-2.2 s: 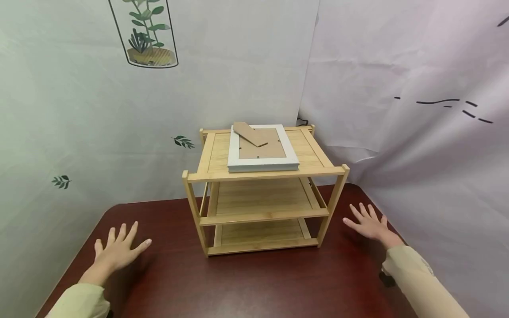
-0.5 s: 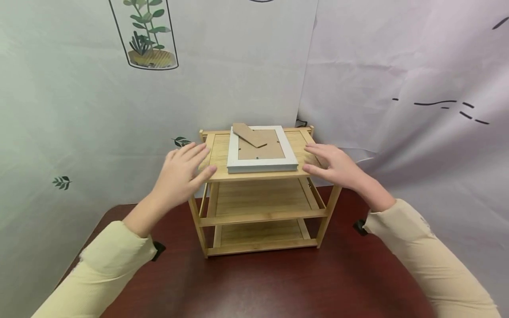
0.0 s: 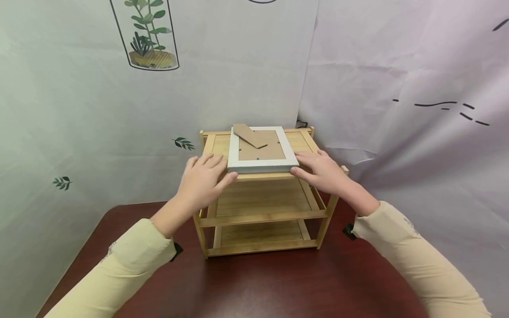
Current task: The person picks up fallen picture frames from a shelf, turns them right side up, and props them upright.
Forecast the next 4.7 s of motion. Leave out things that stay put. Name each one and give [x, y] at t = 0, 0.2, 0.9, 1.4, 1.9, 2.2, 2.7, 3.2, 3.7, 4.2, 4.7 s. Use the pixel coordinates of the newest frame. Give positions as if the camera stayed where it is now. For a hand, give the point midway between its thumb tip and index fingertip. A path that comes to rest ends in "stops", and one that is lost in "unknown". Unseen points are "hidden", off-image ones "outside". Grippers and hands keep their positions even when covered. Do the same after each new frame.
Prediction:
cream and blue-gray picture frame: [262, 148] [261, 147] [263, 144] [264, 134] [263, 123] [261, 118] [260, 113] [259, 110] [259, 111] stops
left hand: [227, 168] [229, 168] [226, 156] [226, 143] [221, 124] [219, 113] [221, 103] [223, 117] [223, 117] [223, 122] [226, 127]
right hand: [288, 163] [287, 163] [293, 149] [299, 137] [300, 123] [296, 113] [292, 108] [288, 114] [287, 116] [290, 119] [286, 122]

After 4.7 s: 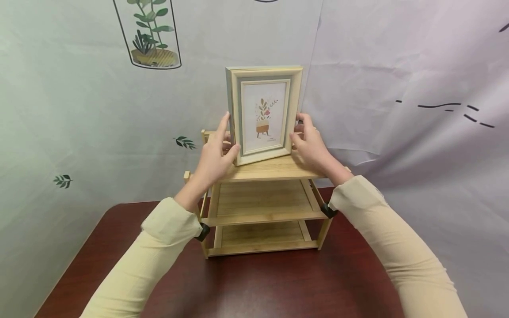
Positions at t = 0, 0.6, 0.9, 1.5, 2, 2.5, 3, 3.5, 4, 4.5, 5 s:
cream and blue-gray picture frame: [263, 114] [270, 115] [272, 114] [272, 114] [274, 114] [272, 115] [272, 115] [271, 115] [270, 116] [268, 115] [261, 116]
left hand: [229, 127] [245, 136] [252, 137] [258, 138] [259, 137] [259, 138] [254, 139] [246, 140] [244, 144] [228, 130] [224, 134]
right hand: [289, 123] [286, 121] [284, 120] [282, 117] [288, 69] [255, 72] unknown

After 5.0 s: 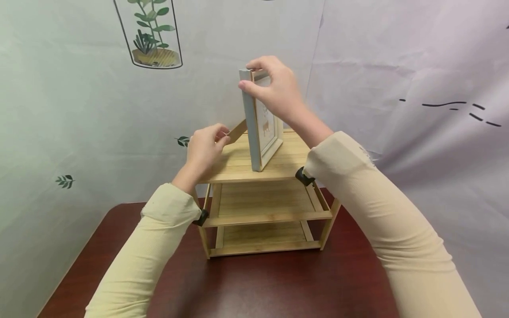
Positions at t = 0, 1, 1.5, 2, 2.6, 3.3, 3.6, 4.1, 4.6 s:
cream and blue-gray picture frame: [263, 116] [250, 118] [249, 116] [250, 116] [251, 116] [257, 115] [260, 116] [265, 117] [268, 117]
left hand: [225, 134] [220, 142] [212, 113] [236, 121] [237, 127] [230, 126] stops
right hand: [238, 71] [215, 74] [256, 72] [264, 97] [265, 106] [281, 119] [287, 121] [294, 125] [298, 127]

